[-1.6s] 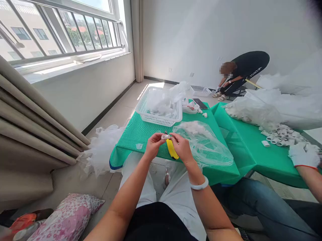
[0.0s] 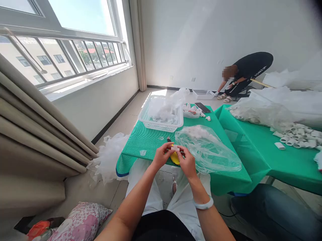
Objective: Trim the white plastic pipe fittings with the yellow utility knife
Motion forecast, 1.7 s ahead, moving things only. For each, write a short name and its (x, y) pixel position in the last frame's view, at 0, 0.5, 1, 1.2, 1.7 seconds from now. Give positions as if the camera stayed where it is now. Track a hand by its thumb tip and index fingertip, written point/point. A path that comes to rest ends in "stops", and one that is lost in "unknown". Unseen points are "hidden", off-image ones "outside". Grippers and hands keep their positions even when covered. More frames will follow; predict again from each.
white plastic pipe fitting: (175, 148) (181, 148) (179, 133) (172, 147) (183, 165)
small translucent white bag: hidden (172, 112) (174, 115) (167, 134) (169, 151)
left hand: (175, 151)/(174, 146) (170, 118)/(172, 115) (172, 116)/(167, 113) (169, 130)/(168, 128) (151, 139)/(150, 139)
right hand: (177, 150)/(176, 147) (183, 151)/(180, 146) (182, 137)/(178, 133) (173, 142)/(169, 139) (185, 169)/(181, 164)

